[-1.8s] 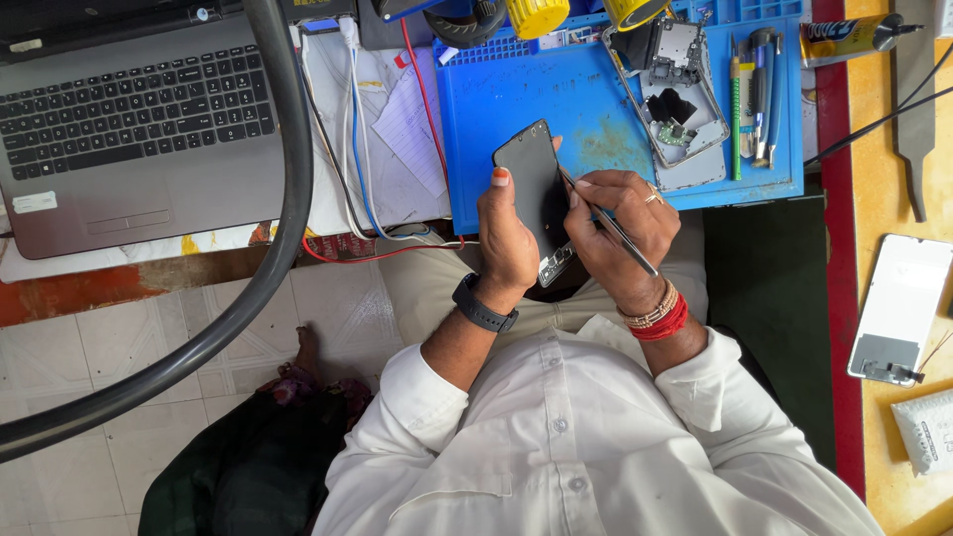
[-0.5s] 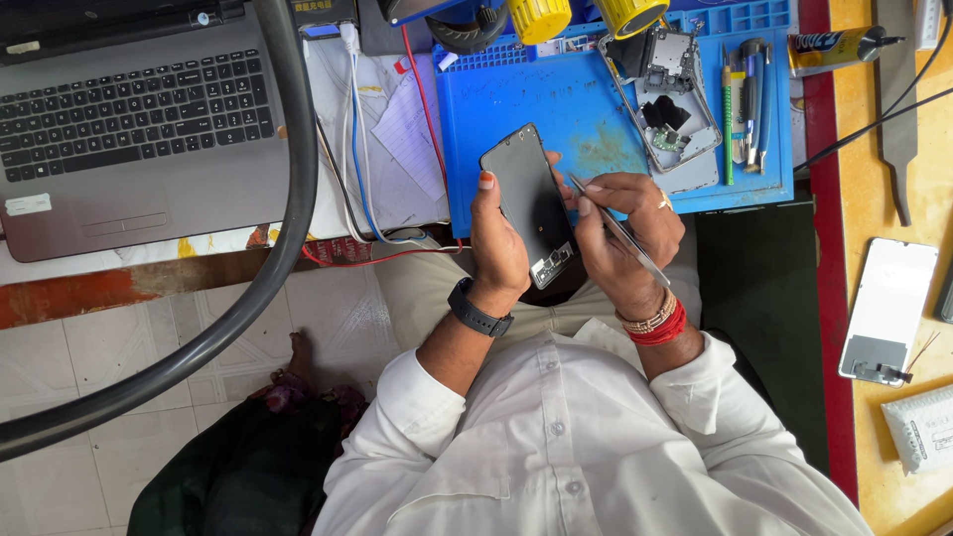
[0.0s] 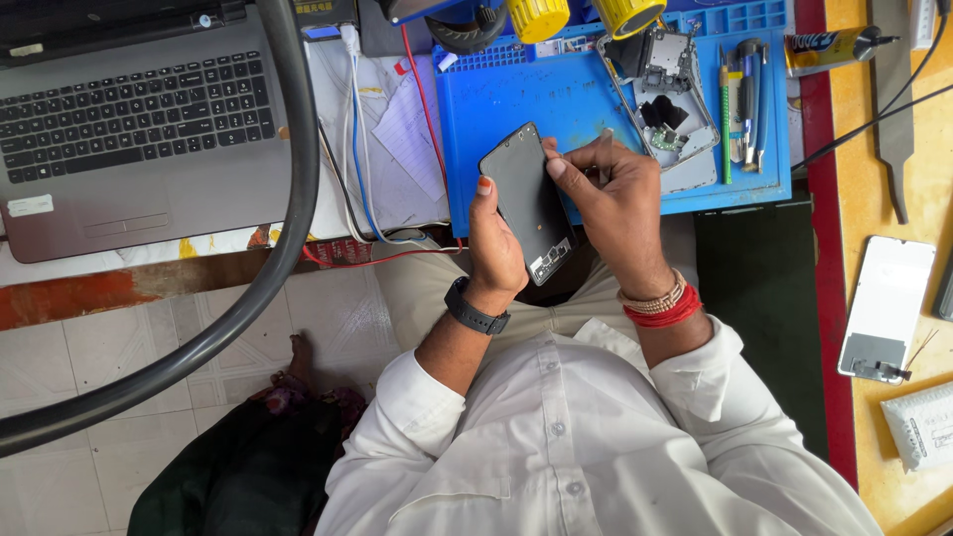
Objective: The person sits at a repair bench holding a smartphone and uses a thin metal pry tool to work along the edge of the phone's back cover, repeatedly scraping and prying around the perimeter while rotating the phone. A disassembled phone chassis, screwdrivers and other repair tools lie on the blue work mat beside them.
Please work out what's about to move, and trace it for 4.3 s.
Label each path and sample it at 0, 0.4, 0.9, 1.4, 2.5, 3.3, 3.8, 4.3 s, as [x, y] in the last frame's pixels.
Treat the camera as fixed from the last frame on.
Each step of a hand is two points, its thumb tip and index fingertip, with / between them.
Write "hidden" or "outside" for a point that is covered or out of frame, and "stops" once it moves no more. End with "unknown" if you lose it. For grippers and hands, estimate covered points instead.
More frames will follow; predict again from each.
dark smartphone panel: [529, 204] [523, 206] [516, 203] [528, 241] [528, 261] [534, 272] [543, 273] [550, 269]
thin metal tweezers (pry tool): [602, 161] [609, 189] [559, 246] [602, 188] [652, 149] [605, 263] [593, 272] [580, 264]
left hand: [482, 176]/[534, 145] [471, 179]/[528, 137] [466, 174]/[530, 147] [483, 208]/[547, 188] [470, 215]/[547, 206] [476, 230]/[546, 225] [486, 233]/[536, 215] [498, 234]/[539, 215]
right hand: [554, 163]/[559, 168] [564, 199]/[565, 199] [565, 216]/[544, 185] [567, 191]/[570, 177] [615, 147]/[624, 164] [567, 241]/[575, 237] [567, 241]/[573, 245] [559, 235]/[564, 237]

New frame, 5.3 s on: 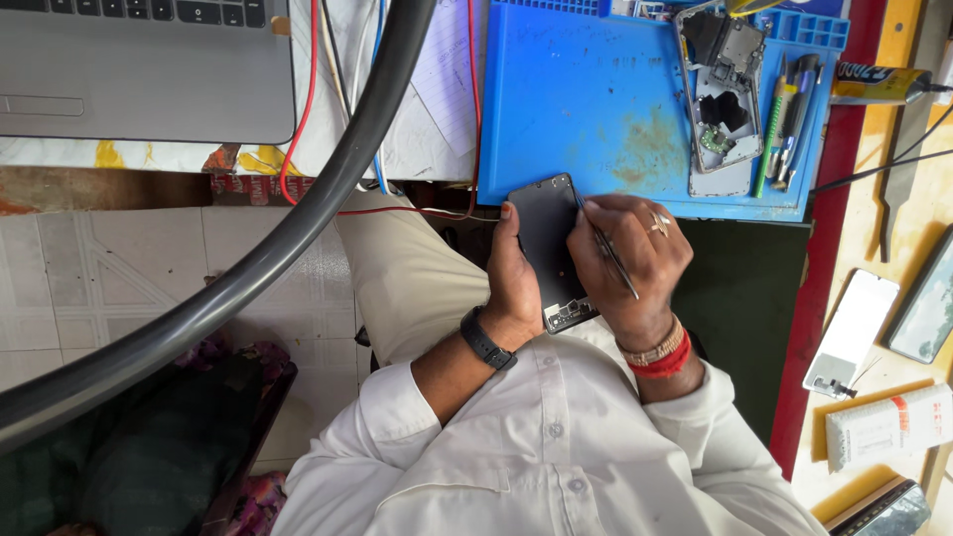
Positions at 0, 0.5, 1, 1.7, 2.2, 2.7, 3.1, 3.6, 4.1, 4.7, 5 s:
dark smartphone panel: [554, 253] [552, 253] [550, 253] [547, 253] [546, 253] [543, 253] [543, 252] [542, 252] [542, 251] [538, 252] [534, 254]
thin metal tweezers (pry tool): [608, 247] [612, 238] [621, 252] [621, 226] [622, 225] [612, 224] [617, 220] [614, 218] [678, 171] [561, 199] [557, 209]
left hand: [504, 207]/[552, 191] [503, 206]/[552, 192] [501, 201]/[560, 193] [496, 197]/[573, 194] [494, 198]/[570, 198] [493, 197]/[561, 187] [491, 195]/[570, 194] [490, 192]/[571, 203] [493, 189]/[574, 218] stops
right hand: [583, 213]/[594, 214] [588, 207]/[599, 209] [594, 221]/[605, 223] [587, 203]/[598, 199] [586, 198]/[596, 197] [577, 200]/[588, 201] [584, 197]/[593, 194] [578, 193]/[581, 191] [640, 164]/[619, 168] [568, 196]/[562, 171] [566, 200]/[558, 167]

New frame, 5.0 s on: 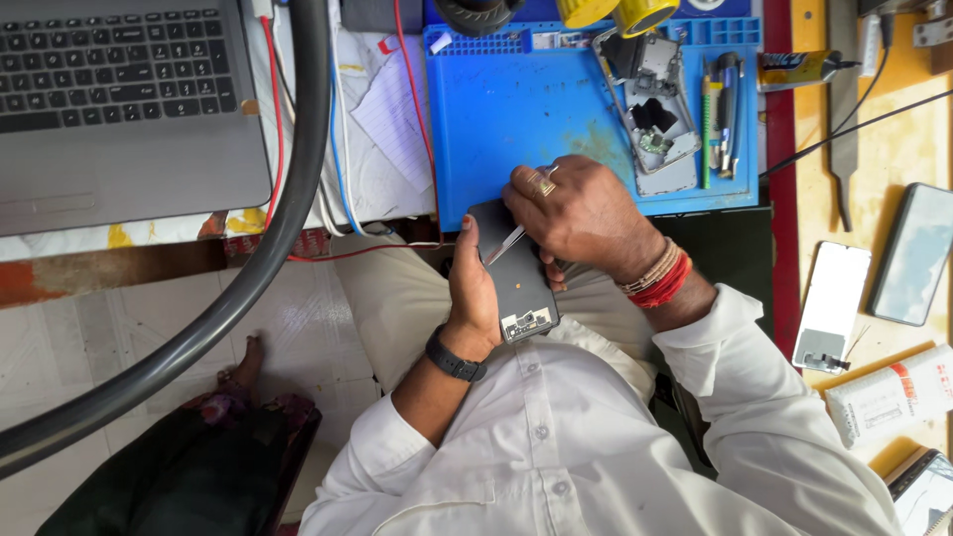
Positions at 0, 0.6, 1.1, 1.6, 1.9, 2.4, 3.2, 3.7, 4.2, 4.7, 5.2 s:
dark smartphone panel: [512, 271] [516, 267] [515, 268] [515, 278] [523, 292] [523, 287] [520, 268] [523, 264] [528, 262] [518, 257] [510, 272]
thin metal tweezers (pry tool): [521, 226] [611, 179] [598, 154] [572, 204] [616, 216] [611, 220] [590, 198] [561, 217] [576, 235] [667, 193] [625, 157]
left hand: [463, 215]/[540, 232] [461, 213]/[542, 231] [460, 215]/[543, 232] [461, 218]/[544, 238] [472, 228]/[562, 268] [471, 224]/[558, 248] [466, 213]/[550, 232] [483, 221]/[546, 225] [489, 221]/[553, 234] [465, 209]/[542, 219] [459, 226]/[531, 238]
right hand: [528, 217]/[515, 188] [592, 146]/[608, 156] [589, 127]/[601, 143] [548, 223]/[536, 198] [562, 225]/[558, 217] [565, 238]/[551, 213] [552, 206]/[551, 187] [554, 217]/[551, 186] [563, 198]/[571, 196] [625, 152]/[627, 178] [596, 163]/[598, 157]

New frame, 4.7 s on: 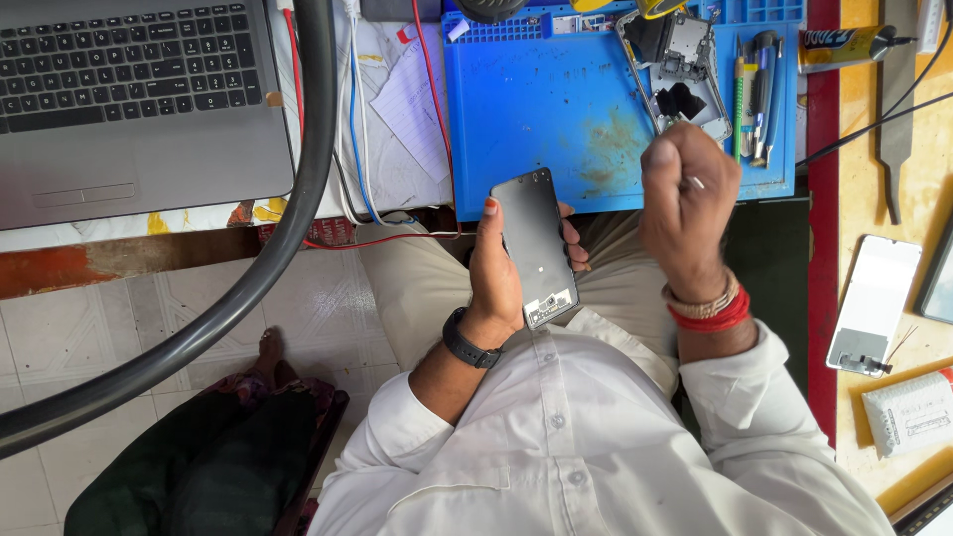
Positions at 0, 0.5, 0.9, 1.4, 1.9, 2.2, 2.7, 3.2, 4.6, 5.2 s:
dark smartphone panel: [536, 247] [529, 263] [530, 261] [531, 261] [532, 260] [532, 260] [529, 258] [527, 259] [518, 259] [464, 259]
thin metal tweezers (pry tool): [692, 183] [648, 145] [600, 240] [585, 241] [591, 252] [595, 248] [626, 227] [591, 260] [575, 255] hidden
left hand: [483, 199]/[562, 209] [477, 216]/[551, 229] [478, 214]/[551, 228] [481, 210]/[550, 216] [479, 210]/[538, 206] [479, 211]/[550, 221] [475, 205]/[553, 223] [473, 206]/[549, 223] [462, 208]/[540, 221] [402, 222]/[489, 217]
right hand: [648, 139]/[651, 167] [617, 151]/[619, 146] [572, 230]/[574, 219] [550, 222]/[557, 211] [561, 226]/[568, 229] [564, 225]/[572, 227] [587, 192]/[590, 191] [570, 238]/[575, 218] [602, 234]/[554, 208] [579, 259]/[538, 232]

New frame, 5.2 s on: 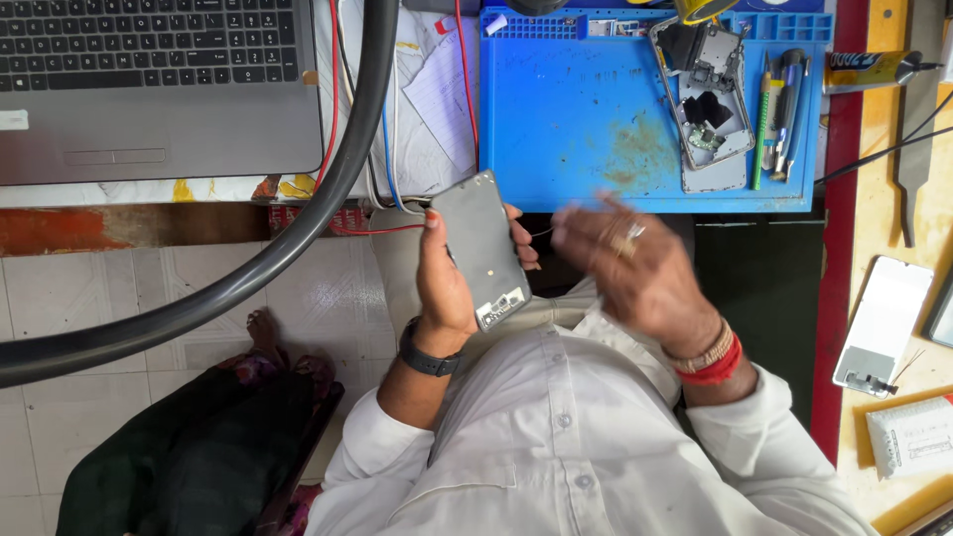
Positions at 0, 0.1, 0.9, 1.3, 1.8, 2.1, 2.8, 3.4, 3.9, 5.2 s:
dark smartphone panel: [481, 250] [463, 246] [533, 251] [545, 259] [548, 259] [554, 267] [542, 240] [545, 167] stops
thin metal tweezers (pry tool): hidden hidden hidden hidden [656, 191] [647, 197] [633, 197] [693, 194] [639, 231] [645, 218]
left hand: [423, 209]/[509, 211] [400, 212]/[490, 208] [479, 200]/[569, 211] [495, 204]/[576, 206] [501, 197]/[581, 183] [511, 199]/[597, 210] [539, 191]/[555, 163] [565, 201]/[557, 109] [565, 195]/[580, 111] [565, 192]/[579, 108]
right hand: [595, 258]/[557, 229] [598, 207]/[584, 154] [668, 225]/[660, 206] [608, 206]/[604, 205] [612, 206]/[604, 212] [605, 204]/[597, 217] [593, 209]/[592, 211] [679, 193]/[652, 179] [614, 212]/[621, 200] [617, 196]/[626, 189]

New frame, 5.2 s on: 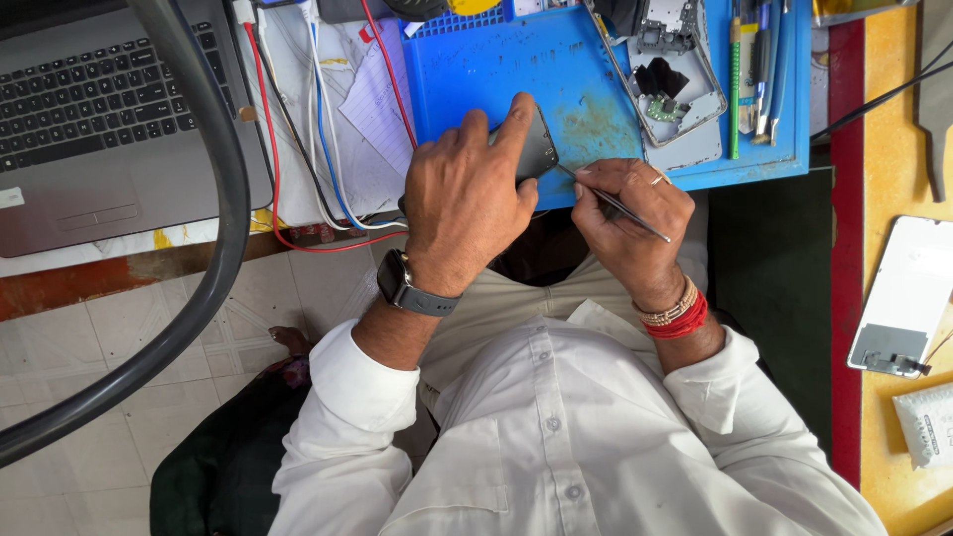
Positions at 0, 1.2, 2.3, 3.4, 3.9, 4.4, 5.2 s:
dark smartphone panel: [503, 158] [509, 165] [529, 183] [539, 206] stops
thin metal tweezers (pry tool): [615, 204] [626, 203] [618, 229] [604, 208] [595, 205] [598, 203] [612, 207]
left hand: [530, 185]/[524, 96] [536, 190]/[511, 100] [541, 207]/[527, 116] [557, 233]/[517, 176] [555, 230]/[518, 176] [556, 233]/[524, 178] [560, 229]/[525, 173]
right hand: [584, 183]/[588, 176] [589, 181]/[595, 176] [589, 196]/[595, 198] [568, 183]/[577, 182] [565, 182]/[570, 179] [568, 171]/[576, 173] [585, 180]/[590, 181]

